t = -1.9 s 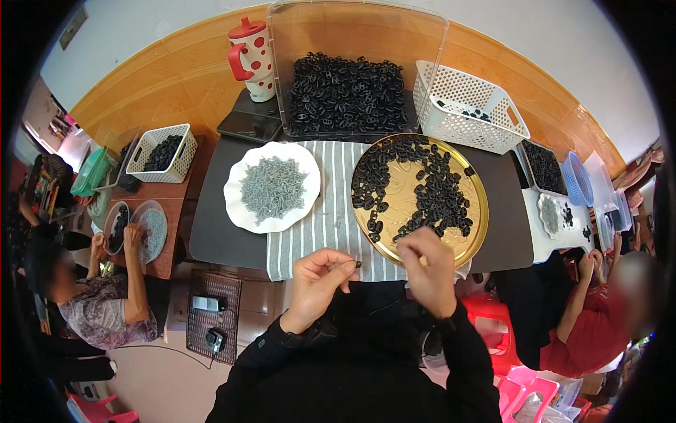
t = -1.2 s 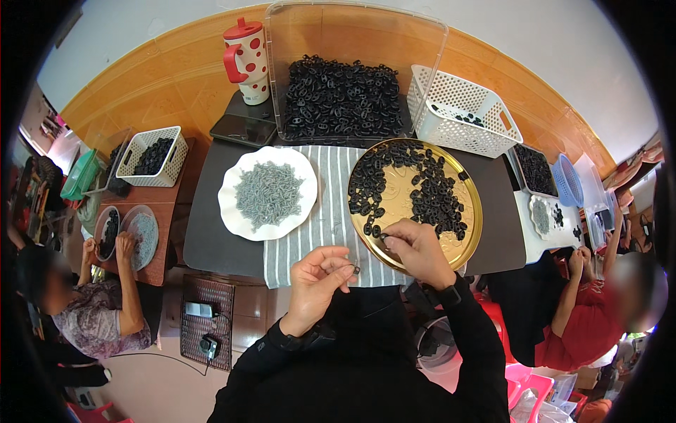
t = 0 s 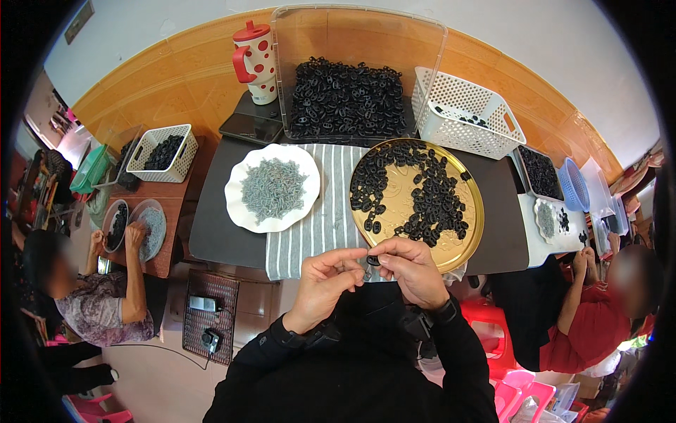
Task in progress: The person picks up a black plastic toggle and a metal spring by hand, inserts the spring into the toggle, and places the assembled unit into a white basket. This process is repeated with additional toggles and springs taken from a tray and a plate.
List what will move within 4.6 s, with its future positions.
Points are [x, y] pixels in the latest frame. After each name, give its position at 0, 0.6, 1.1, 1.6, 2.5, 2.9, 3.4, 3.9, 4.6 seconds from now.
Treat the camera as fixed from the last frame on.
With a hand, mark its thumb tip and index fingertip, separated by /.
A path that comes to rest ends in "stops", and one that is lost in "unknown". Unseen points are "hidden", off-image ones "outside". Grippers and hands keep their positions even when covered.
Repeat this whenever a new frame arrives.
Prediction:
black toggle plunger with spring: [367, 277] [368, 277] [365, 277] [339, 262] [346, 269] [349, 272] [340, 263] [351, 275] [353, 274]
black oval toggle shell: [373, 260] [370, 261] [370, 258] [348, 258] [352, 246] [352, 246] [352, 248] [355, 255] [353, 261]
left hand: [358, 273]/[365, 250] [360, 272]/[365, 251] [356, 273]/[361, 251] [332, 261]/[333, 240] [341, 268]/[344, 250] [341, 269]/[344, 251] [333, 263]/[336, 254] [343, 274]/[348, 252] [344, 273]/[349, 251]
right hand: [382, 259]/[372, 252] [379, 260]/[370, 253] [381, 259]/[373, 255] [360, 262]/[352, 256] [352, 262]/[355, 265] [368, 252]/[363, 253] [365, 255]/[363, 242] [364, 253]/[359, 249] [362, 260]/[357, 257]

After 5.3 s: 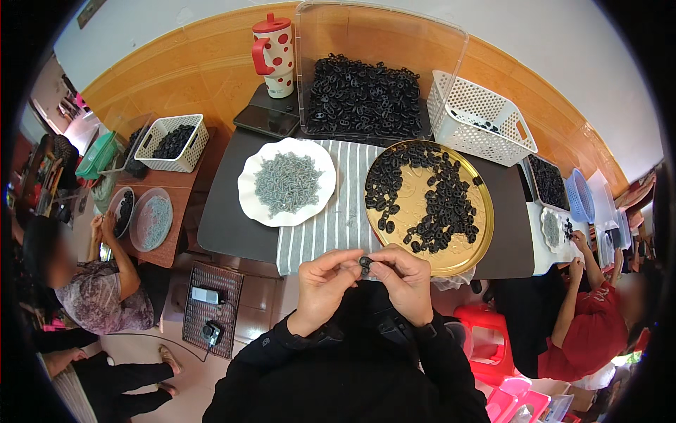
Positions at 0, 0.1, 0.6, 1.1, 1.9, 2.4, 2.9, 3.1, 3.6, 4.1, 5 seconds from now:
black oval toggle shell: [365, 261] [365, 261] [369, 266] [371, 273] [373, 283] [394, 273] hidden hidden hidden hidden hidden
left hand: [356, 271]/[361, 251] [356, 271]/[361, 252] [360, 272]/[365, 255] [363, 279]/[367, 264] [366, 288]/[369, 277] [363, 278]/[369, 260] outside outside outside [357, 261]/[359, 254] [362, 256]/[363, 253]
right hand: [374, 266]/[370, 257] [373, 268]/[369, 256] [370, 278]/[373, 257] [371, 283]/[376, 263] [373, 288]/[377, 275] [397, 282]/[398, 267] [465, 165]/[462, 156] [428, 213]/[422, 204] [424, 226]/[414, 223] [423, 238]/[422, 230] [393, 261]/[393, 254]

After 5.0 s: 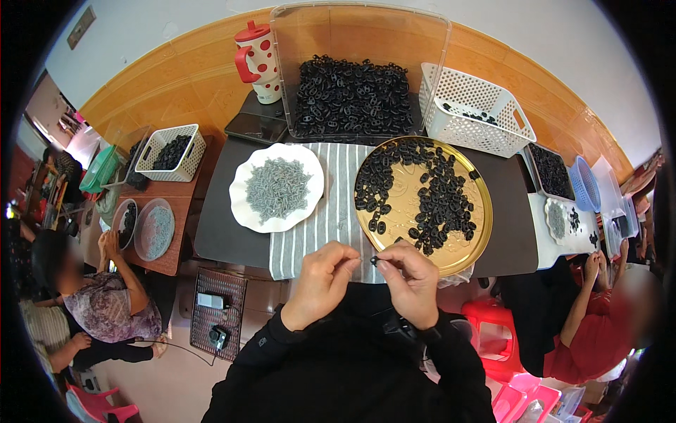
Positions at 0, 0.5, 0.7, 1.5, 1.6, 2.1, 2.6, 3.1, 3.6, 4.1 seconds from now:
small black toggle plunger: [374, 260] [367, 264] [366, 266] [374, 264] [372, 267] [380, 279] [417, 267] [415, 267] [391, 266] [383, 264]
black oval toggle shell: hidden hidden hidden hidden hidden hidden hidden [387, 238] [376, 252] [373, 258]
left hand: [351, 260]/[352, 257] [359, 271]/[359, 270] [360, 271]/[358, 271] [369, 276]/[372, 273] [367, 276]/[371, 275] [373, 283]/[375, 284] [374, 238]/[379, 224] [381, 242]/[386, 229] [368, 252]/[378, 241] [364, 256]/[374, 246]
right hand: [382, 263]/[381, 257] [376, 266]/[375, 261] [375, 267]/[374, 263] [381, 266]/[381, 262] [380, 267]/[380, 263] [387, 277]/[384, 270] [420, 268]/[420, 260] [415, 271]/[417, 263] [393, 271]/[400, 270] [386, 269]/[391, 269]

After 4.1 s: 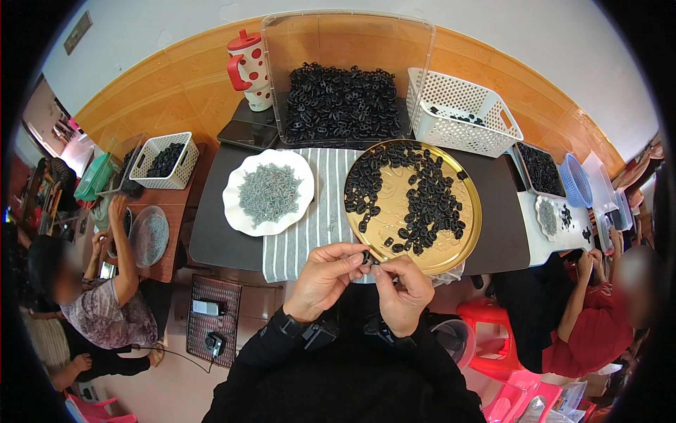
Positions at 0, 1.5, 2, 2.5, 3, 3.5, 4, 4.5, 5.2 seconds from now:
black oval toggle shell: [365, 257] [368, 261] [368, 266] [366, 278] [373, 274] [383, 289] [457, 76] hidden hidden
left hand: [356, 256]/[366, 245] [360, 267]/[366, 254] [360, 272]/[366, 259] [360, 283]/[365, 272] [365, 279]/[374, 268] [373, 288]/[381, 280] [350, 264]/[358, 252] [330, 247]/[332, 234] [324, 240]/[329, 233]
right hand: [378, 267]/[383, 267] [374, 269]/[376, 261] [374, 274]/[376, 262] [369, 283]/[368, 267] [374, 283]/[375, 262] [385, 293]/[386, 278] [462, 117]/[460, 111] [379, 223]/[377, 221] [392, 236]/[391, 228]

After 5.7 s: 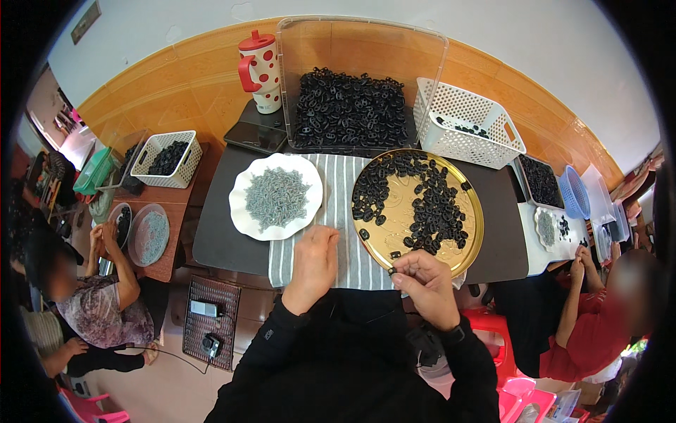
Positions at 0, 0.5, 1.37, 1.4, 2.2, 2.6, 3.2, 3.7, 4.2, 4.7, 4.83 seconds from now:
small black toggle plunger: [392, 271] [367, 274] [369, 270] [369, 270] [369, 271] [369, 271] [366, 271] [370, 270] [368, 271] [370, 275] [369, 278]
small metal spring: hidden hidden hidden hidden [339, 241] [338, 240] [342, 243] [360, 272] [362, 272] hidden hidden
left hand: [332, 238]/[332, 235] [336, 240]/[338, 231] [339, 245]/[340, 240] [338, 245]/[340, 240] [333, 248]/[335, 243] [333, 249]/[336, 237] [334, 253]/[339, 243] [355, 274]/[362, 265] [358, 275]/[364, 265] [363, 279]/[368, 266] [362, 279]/[368, 267]
right hand: [395, 279]/[395, 267] [369, 281]/[370, 269] [372, 275]/[372, 263] [372, 275]/[373, 263] [372, 276]/[373, 265] [371, 276]/[372, 265] [370, 274]/[368, 267] [373, 276]/[372, 265] [372, 277]/[372, 265] [374, 279]/[375, 271] [374, 279]/[373, 272]

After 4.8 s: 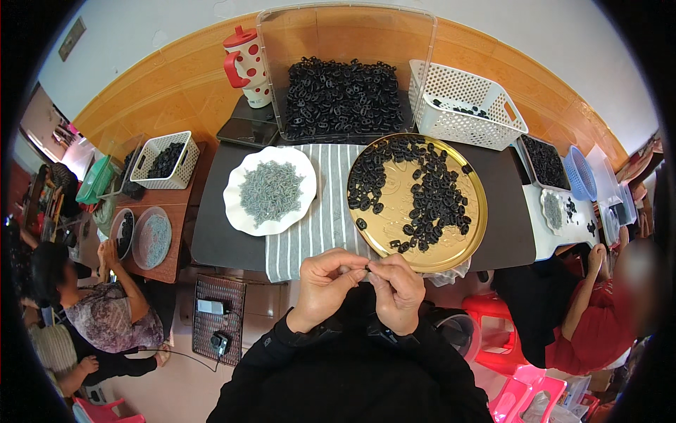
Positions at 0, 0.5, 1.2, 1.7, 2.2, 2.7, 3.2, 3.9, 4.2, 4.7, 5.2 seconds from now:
small black toggle plunger: [368, 270] [376, 264] [353, 257] [354, 257] [354, 255] [353, 256] [360, 264] [368, 272] [366, 272] hidden hidden
black oval toggle shell: [361, 223] [361, 223] [360, 223] [362, 226] [364, 229] [370, 228] [384, 243] [363, 258] [361, 259] stops
left hand: [360, 271]/[366, 258] [373, 273]/[375, 259] [344, 258]/[347, 253] [347, 258]/[348, 240] [346, 257]/[347, 240] [346, 258]/[348, 241] [353, 265]/[355, 248] [361, 276]/[368, 249] [360, 274]/[366, 250] [353, 269]/[358, 248] [355, 270]/[361, 250]
right hand: [373, 270]/[372, 264] [380, 267]/[382, 260] [373, 227]/[367, 219] [381, 230]/[378, 227] [372, 231]/[368, 225] [379, 233]/[380, 228] [389, 242]/[385, 236] [374, 258]/[375, 254] [373, 258]/[374, 256] [364, 272]/[364, 253] [362, 274]/[366, 254]

